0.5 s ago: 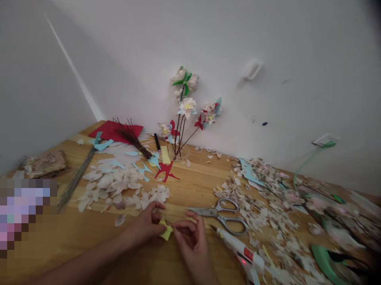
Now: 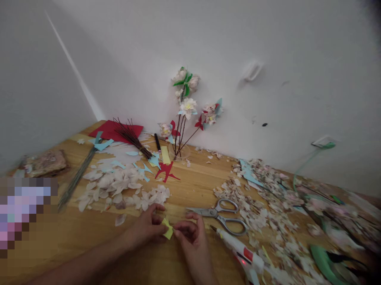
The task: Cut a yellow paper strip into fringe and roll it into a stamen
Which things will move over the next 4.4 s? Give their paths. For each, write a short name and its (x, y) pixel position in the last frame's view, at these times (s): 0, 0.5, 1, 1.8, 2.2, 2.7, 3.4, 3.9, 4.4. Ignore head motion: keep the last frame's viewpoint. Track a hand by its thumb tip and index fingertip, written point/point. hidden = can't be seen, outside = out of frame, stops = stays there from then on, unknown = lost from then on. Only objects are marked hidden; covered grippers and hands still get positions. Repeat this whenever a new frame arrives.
left hand: (170, 228)/(165, 212) (171, 227)/(166, 213) (174, 226)/(165, 214) (174, 224)/(165, 212) (175, 219)/(164, 210) (174, 221)/(166, 212) (175, 224)/(167, 204) (174, 226)/(167, 198) (170, 231)/(170, 203)
right hand: (177, 230)/(187, 218) (180, 233)/(181, 229) (176, 238)/(173, 236) (179, 230)/(184, 220) (178, 237)/(178, 229) (181, 234)/(186, 227) (177, 237)/(183, 224) (174, 233)/(180, 218) (175, 232)/(178, 220)

